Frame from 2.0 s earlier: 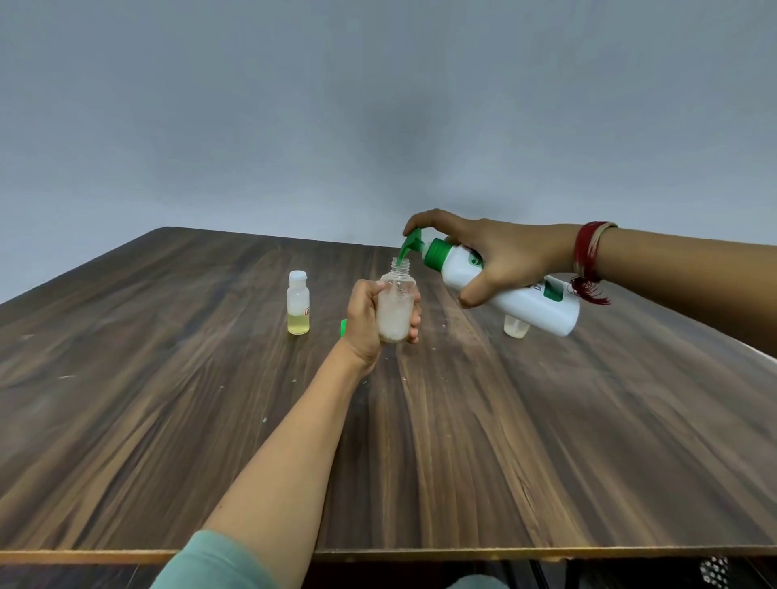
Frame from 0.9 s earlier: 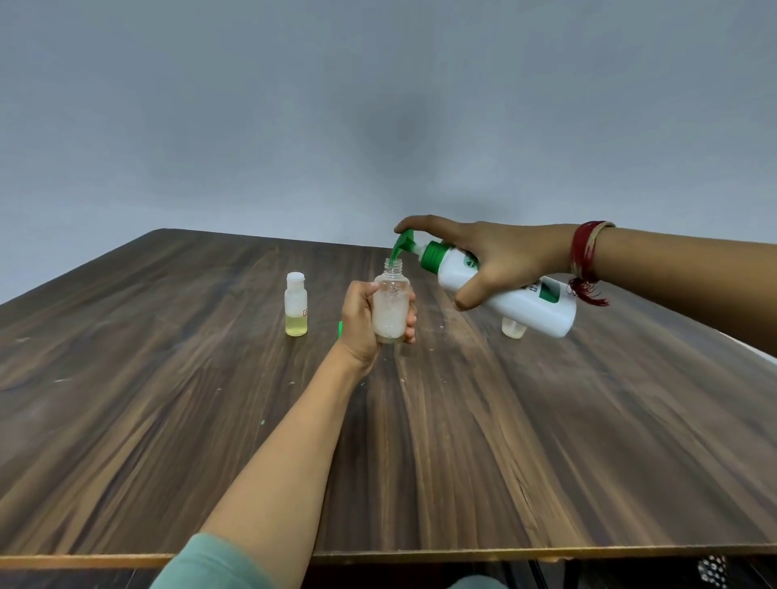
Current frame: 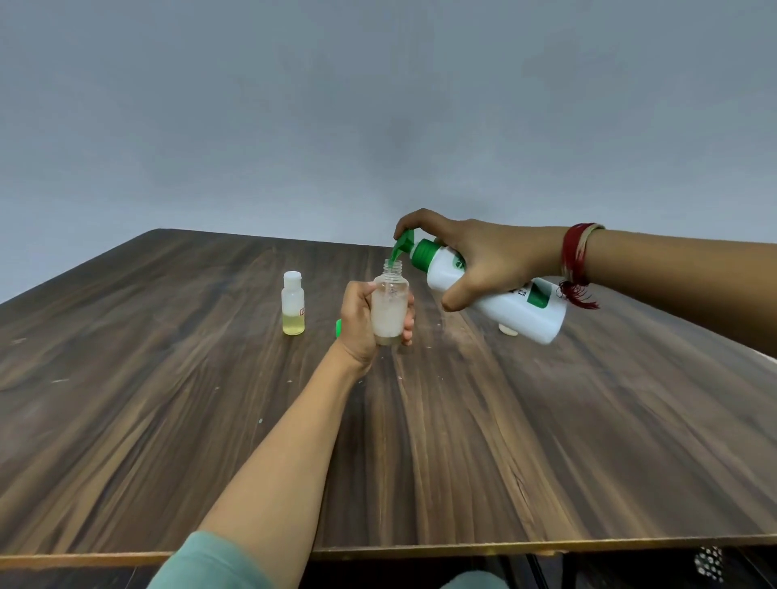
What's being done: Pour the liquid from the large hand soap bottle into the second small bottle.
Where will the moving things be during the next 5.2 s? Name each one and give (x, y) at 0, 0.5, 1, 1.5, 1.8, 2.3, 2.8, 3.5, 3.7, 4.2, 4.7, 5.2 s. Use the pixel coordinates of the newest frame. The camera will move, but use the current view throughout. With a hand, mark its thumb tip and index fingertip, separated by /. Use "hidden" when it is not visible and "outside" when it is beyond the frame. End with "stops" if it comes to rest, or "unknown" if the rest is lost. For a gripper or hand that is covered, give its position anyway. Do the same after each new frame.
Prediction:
large white soap bottle with green pump: (487, 289) (488, 290) (482, 296) (474, 307) (478, 305) (474, 306) (479, 304) stops
right hand: (444, 301)/(396, 240) (436, 304)/(384, 223) (431, 306)/(381, 218) (426, 310)/(393, 236) (424, 310)/(386, 226) (429, 310)/(386, 218) (432, 308)/(392, 233) (431, 308)/(387, 223) (432, 309)/(393, 237) (432, 310)/(389, 228) (433, 308)/(394, 225) (436, 307)/(403, 246)

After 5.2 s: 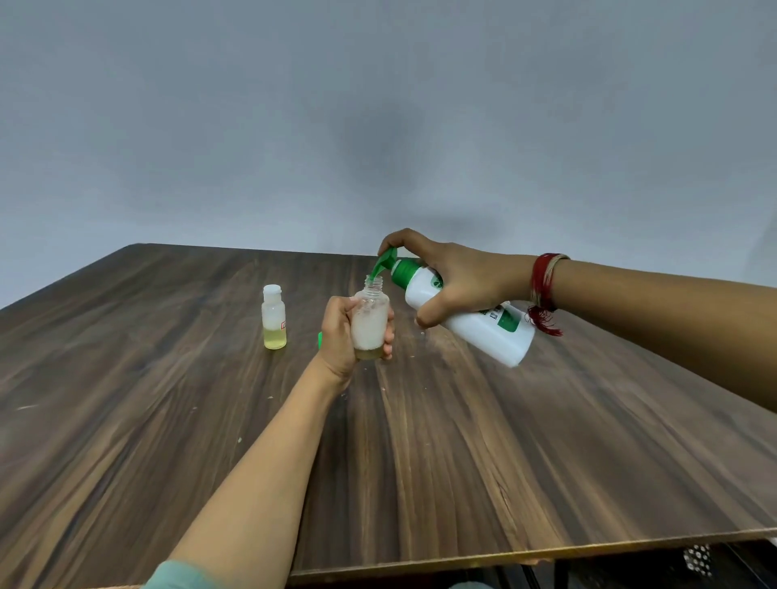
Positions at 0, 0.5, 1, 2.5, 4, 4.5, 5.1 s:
right hand: (415, 318)/(380, 258) (414, 318)/(379, 255) (412, 315)/(375, 253) (413, 318)/(369, 241) (411, 320)/(366, 237) (407, 318)/(371, 253) (408, 320)/(375, 257)

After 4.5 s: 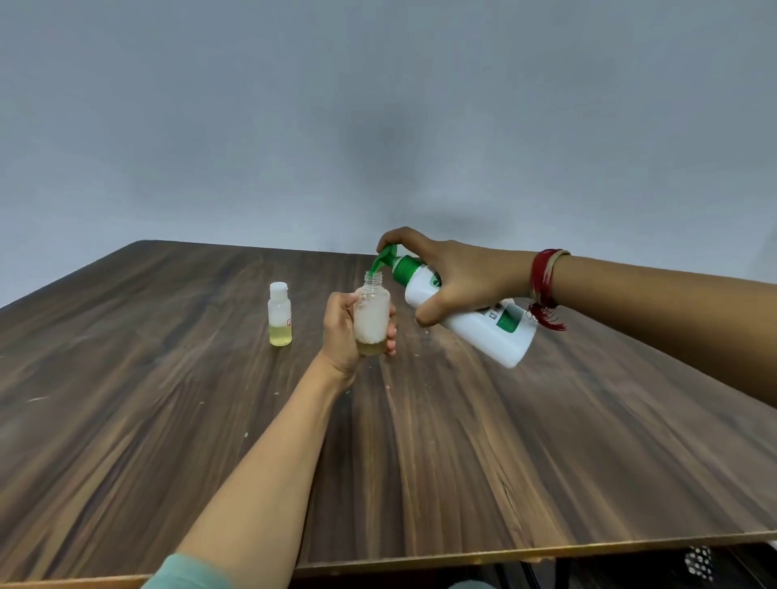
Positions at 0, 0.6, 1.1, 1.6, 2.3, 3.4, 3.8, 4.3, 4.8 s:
large white soap bottle with green pump: (461, 310) (461, 311) (464, 312) (461, 315) (467, 312) (457, 319) (449, 321) (440, 316) (432, 316)
left hand: (362, 296)/(396, 316) (366, 298)/(398, 320) (365, 299)/(397, 320) (360, 297)/(394, 315) (365, 297)/(398, 318) (359, 296)/(389, 313) (357, 295)/(386, 313) (356, 295)/(385, 313) (352, 298)/(380, 314)
right hand: (414, 316)/(378, 252) (414, 319)/(382, 256) (417, 317)/(382, 254) (414, 318)/(373, 239) (423, 317)/(381, 248) (413, 322)/(376, 244) (406, 326)/(375, 247) (404, 325)/(376, 251) (397, 323)/(374, 250)

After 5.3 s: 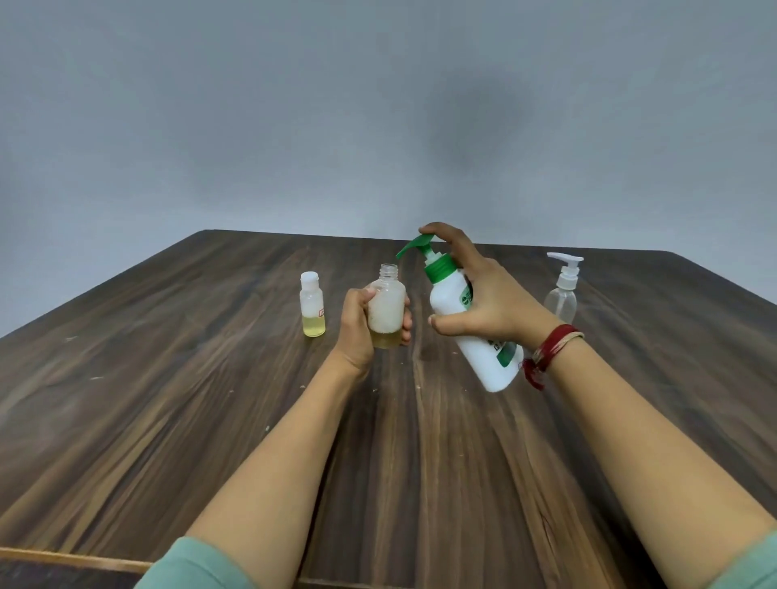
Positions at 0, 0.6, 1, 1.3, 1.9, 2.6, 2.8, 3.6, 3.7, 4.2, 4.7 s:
large white soap bottle with green pump: (470, 319) (461, 328) (458, 332) (457, 332) (459, 338) stops
right hand: (431, 317)/(420, 231) (423, 327)/(417, 234) (420, 330)/(418, 245) (421, 331)/(413, 236) (421, 338)/(413, 229) (417, 337)/(411, 230) (413, 336)/(409, 248) (411, 336)/(413, 250) (410, 335)/(413, 251) (413, 335)/(412, 247) (415, 335)/(411, 230)

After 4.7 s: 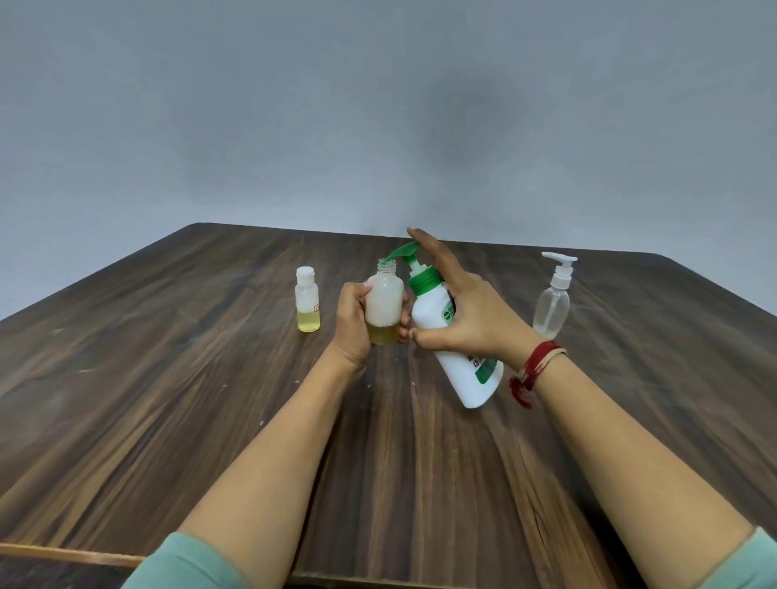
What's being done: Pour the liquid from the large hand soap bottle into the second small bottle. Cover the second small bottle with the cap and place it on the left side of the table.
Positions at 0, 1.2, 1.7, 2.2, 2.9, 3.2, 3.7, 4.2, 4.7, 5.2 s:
large white soap bottle with green pump: (449, 334) (449, 330) (458, 339) (467, 338) (477, 350) (475, 356) (476, 356) (482, 330) (475, 336) (474, 336)
small clear round-shouldered bottle: (384, 304) (385, 305) (398, 312) (390, 339) (396, 354) (395, 355) (395, 355) (393, 340) (388, 333) (403, 341)
left hand: (374, 285)/(409, 303) (375, 285)/(410, 304) (392, 307)/(418, 304) (397, 344)/(399, 337) (414, 367)/(402, 335) (336, 287)/(364, 288) (347, 294)/(366, 298) (417, 343)/(401, 336) (414, 330)/(401, 322) (430, 342)/(412, 333)
right hand: (411, 331)/(409, 226) (413, 328)/(412, 236) (425, 331)/(441, 241) (438, 328)/(464, 237) (434, 343)/(435, 260) (438, 356)/(416, 279) (437, 356)/(417, 280) (447, 310)/(474, 227) (446, 313)/(483, 235) (446, 306)/(476, 241)

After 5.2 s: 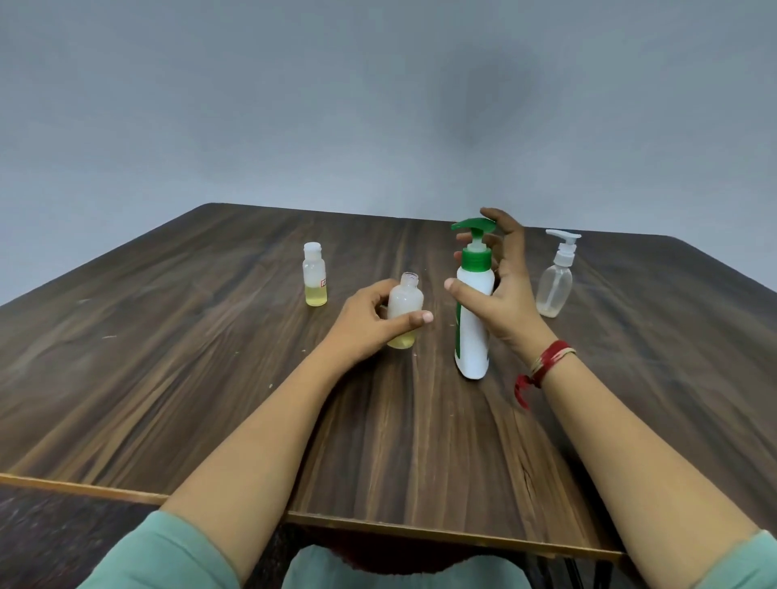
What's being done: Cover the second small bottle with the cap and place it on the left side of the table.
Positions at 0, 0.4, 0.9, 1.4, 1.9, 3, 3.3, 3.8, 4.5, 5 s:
large white soap bottle with green pump: (474, 308) (474, 308) (464, 309) (463, 310) (464, 310) (462, 310) stops
small clear round-shouldered bottle: (404, 312) (405, 308) (403, 305) (404, 303) (407, 298) (410, 287) (422, 270) stops
left hand: (431, 313)/(414, 306) (431, 309)/(412, 304) (429, 303)/(406, 303) (431, 302)/(411, 300) (436, 297)/(414, 295) (437, 276)/(414, 285) (446, 256)/(428, 265) (442, 257)/(430, 271) stops
right hand: (447, 279)/(477, 216) (465, 277)/(485, 217) (460, 253)/(471, 222) (477, 234)/(475, 222) (472, 236)/(475, 223) (449, 263)/(475, 219) (446, 270)/(478, 218) (439, 269)/(466, 212) (431, 281)/(460, 212) (429, 279)/(459, 214)

